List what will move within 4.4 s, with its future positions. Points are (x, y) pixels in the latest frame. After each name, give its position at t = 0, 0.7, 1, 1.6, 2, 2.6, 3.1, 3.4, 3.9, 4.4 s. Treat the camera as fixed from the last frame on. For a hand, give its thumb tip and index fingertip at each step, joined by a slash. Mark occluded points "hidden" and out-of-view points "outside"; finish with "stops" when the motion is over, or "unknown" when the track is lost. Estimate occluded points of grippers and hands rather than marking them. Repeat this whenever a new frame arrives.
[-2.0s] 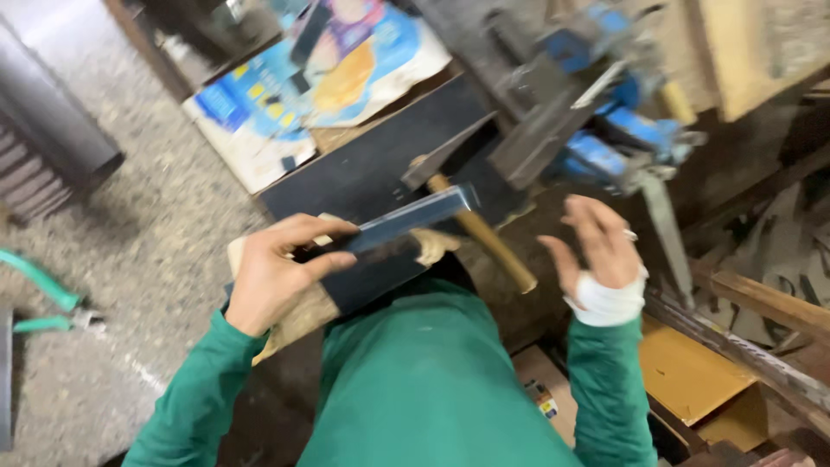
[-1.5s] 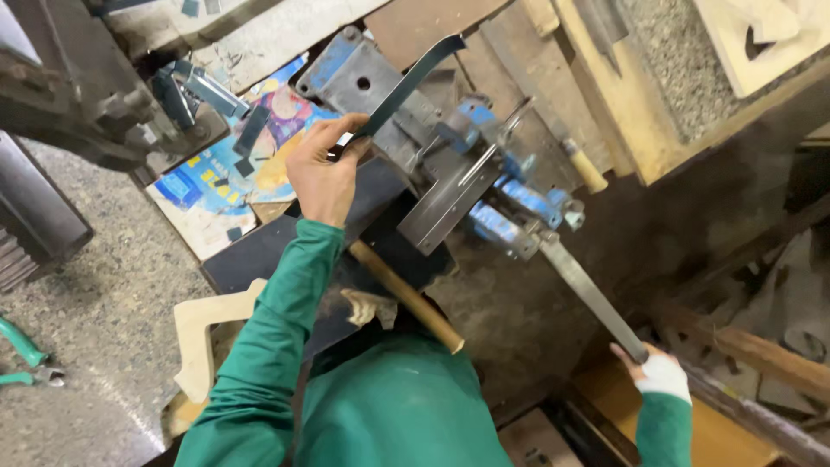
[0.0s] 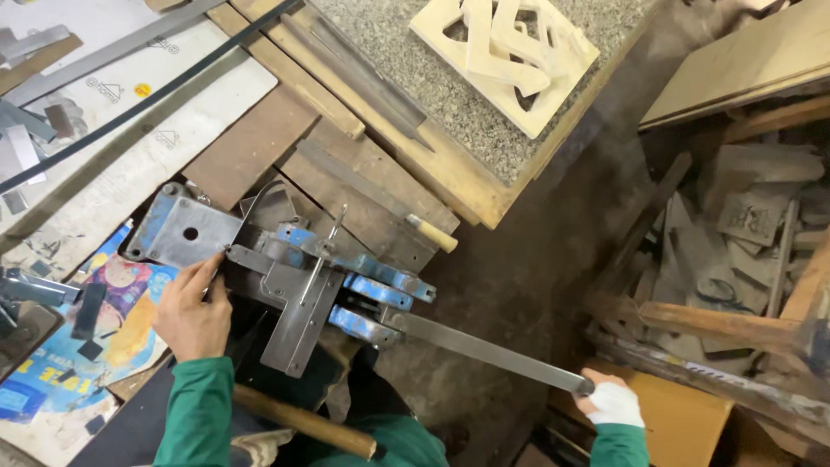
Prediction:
dark steel strip: (233, 243) (223, 223) (224, 231) (213, 221) (212, 216) (215, 225) (202, 239) (63, 356) outside outside
long steel lever of the bending machine: (488, 352) (493, 317) (504, 316) (509, 317) (499, 309) (508, 316) (516, 310) (481, 313) (517, 305) (517, 305)
left hand: (218, 271)/(218, 250) (205, 266)/(205, 245) (209, 261)/(209, 242) (201, 252)/(200, 234) (204, 245)/(203, 229) (189, 267)/(198, 240) (172, 274)/(177, 254) (76, 385)/(24, 351) outside outside
right hand: (571, 386)/(578, 378) (558, 365)/(567, 344) (550, 354)/(562, 339) (547, 357)/(554, 341) (545, 357)/(554, 341) (553, 355)/(562, 341) (557, 361)/(567, 345) (495, 355)/(505, 331) outside outside/(155, 465)

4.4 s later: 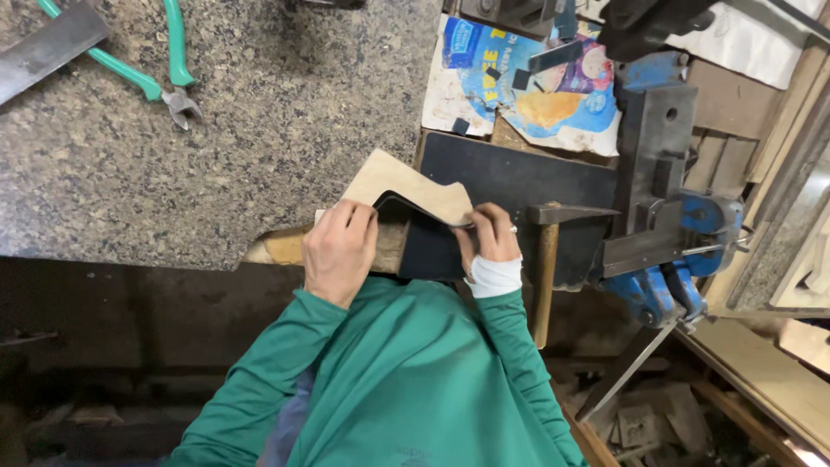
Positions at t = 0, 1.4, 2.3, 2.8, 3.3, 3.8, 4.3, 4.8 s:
dark steel strip: (396, 196) (402, 168) (400, 172) (399, 169) (397, 167) (397, 167) (492, 232) (644, 287)
V-shaped wooden template: (384, 174) (384, 174) (384, 174) (390, 138) stops
left hand: (374, 218)/(371, 215) (380, 170)/(379, 164) (379, 170)/(378, 165) (377, 168)/(376, 162) (376, 166)/(375, 160) (377, 167)/(378, 156) (479, 217)/(501, 202) (649, 325)/(662, 307)
right hand: (457, 228)/(471, 212) (461, 214)/(472, 184) (464, 213)/(467, 186) (464, 214)/(467, 186) (463, 215)/(467, 188) (464, 217)/(468, 189) (479, 291)/(476, 276) (586, 334)/(597, 314)

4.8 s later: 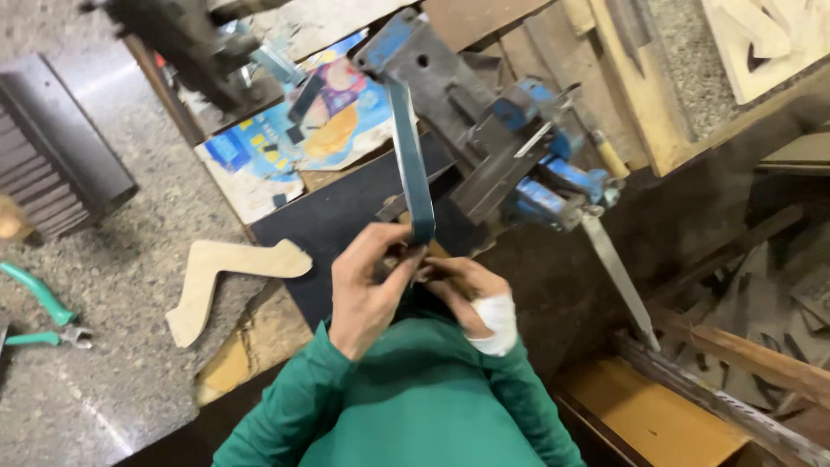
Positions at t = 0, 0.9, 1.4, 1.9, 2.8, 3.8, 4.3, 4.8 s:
dark steel strip: (421, 221) (479, 66) (478, 69) (478, 76) (469, 72) (392, 169) (251, 278) (216, 268)
long steel lever of the bending machine: (619, 278) (602, 288) (588, 288) (588, 296) (581, 281) (617, 275) stops
left hand: (418, 254)/(412, 234) (456, 78)/(471, 65) (450, 85)/(469, 68) (448, 85)/(466, 72) (443, 94)/(464, 79) (414, 192)/(391, 181) (251, 313)/(239, 295) (205, 297)/(193, 288)
right hand: (434, 288)/(431, 264) (649, 339)/(668, 326) (628, 324)/(640, 318) (630, 328)/(645, 313) (626, 322)/(638, 326) (419, 270)/(434, 225) (309, 290)/(297, 280) (277, 276)/(259, 266)

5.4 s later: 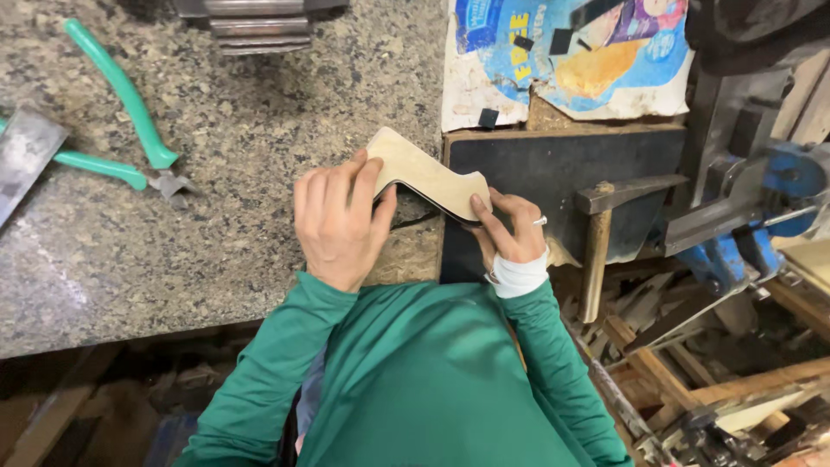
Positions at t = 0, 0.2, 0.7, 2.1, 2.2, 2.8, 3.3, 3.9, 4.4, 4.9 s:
dark steel strip: (405, 185) (406, 185) (409, 187) (406, 180) (408, 179) (462, 235) (606, 312) (706, 344) (704, 297) (703, 300)
V-shaped wooden template: (396, 154) (396, 155) (397, 156) (398, 150) (396, 147) (414, 131) stops
wooden-handled hammer: (597, 244) (597, 244) (597, 244) (597, 244) (597, 244) (597, 244) (595, 251) (656, 360) (661, 353) (693, 354)
left hand: (389, 186)/(374, 159) (390, 185)/(378, 159) (391, 190)/(390, 162) (387, 184)/(383, 157) (386, 184)/(383, 161) (440, 273)/(436, 251) (574, 346)/(604, 343) (673, 354)/(692, 353) (691, 299)/(691, 291) (689, 299)/(695, 294)
right hand: (475, 228)/(474, 197) (474, 226)/(491, 186) (481, 227)/(486, 190) (482, 225)/(483, 189) (483, 224)/(484, 190) (553, 265)/(600, 256) (586, 308)/(618, 291) (639, 379)/(648, 364) (647, 369)/(675, 364) (680, 362)/(720, 370)

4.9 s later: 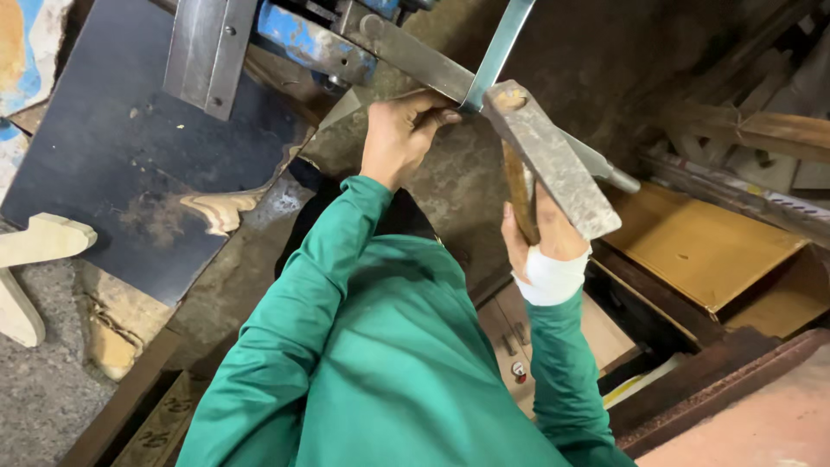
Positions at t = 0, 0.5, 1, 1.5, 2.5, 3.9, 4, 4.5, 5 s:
dark steel strip: (477, 93) (482, 72) (483, 88) (461, 90) (46, 323) (49, 270) (49, 270) (48, 268) (33, 273)
V-shaped wooden template: (10, 252) (10, 252) (10, 252) (10, 252) (10, 252) (28, 260) (27, 260) (20, 257) (5, 262)
wooden-handled hammer: (521, 175) (502, 162) (535, 178) (517, 202) (198, 205) (208, 196) stops
left hand: (450, 115)/(452, 101) (447, 114)/(451, 100) (452, 109)/(451, 98) (437, 119)/(436, 108) (32, 339)/(17, 324) (25, 286)/outside (25, 284)/outside (10, 287)/outside (10, 291)/outside
right hand: (510, 204)/(539, 174) (497, 202)/(527, 161) (509, 209)/(554, 175) (498, 244)/(539, 203) (174, 274)/(120, 242) (130, 243)/(83, 229) (127, 242)/(79, 229) (128, 239)/(81, 227) (98, 247)/(51, 252)

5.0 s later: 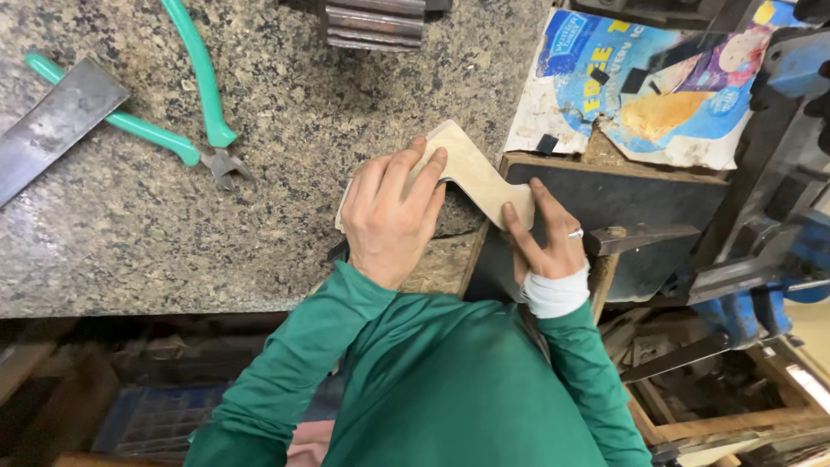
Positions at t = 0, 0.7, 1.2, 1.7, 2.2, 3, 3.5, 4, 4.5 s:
dark steel strip: (454, 183) (455, 182) (456, 177) (457, 183) (460, 187) (762, 420) outside (822, 201) (811, 195)
V-shaped wooden template: (455, 149) (456, 150) (456, 146) (455, 152) (456, 155) (418, 152) stops
long steel lever of the bending machine: (674, 359) (674, 359) (674, 359) (674, 359) (674, 359) (674, 359) (600, 335) (592, 329) (596, 322)
left hand: (436, 186)/(442, 149) (436, 188)/(434, 150) (437, 188)/(431, 168) (438, 188)/(431, 169) (425, 216)/(418, 192) (684, 456)/(743, 419) (789, 266)/outside (759, 218)/(816, 203) (753, 215)/(805, 200)
right hand: (518, 232)/(505, 206) (509, 235)/(506, 207) (511, 230)/(506, 205) (508, 232)/(504, 208) (510, 236)/(512, 214) (719, 357)/(768, 356) (592, 377)/(596, 380) (599, 379)/(606, 379) (601, 375)/(605, 373)

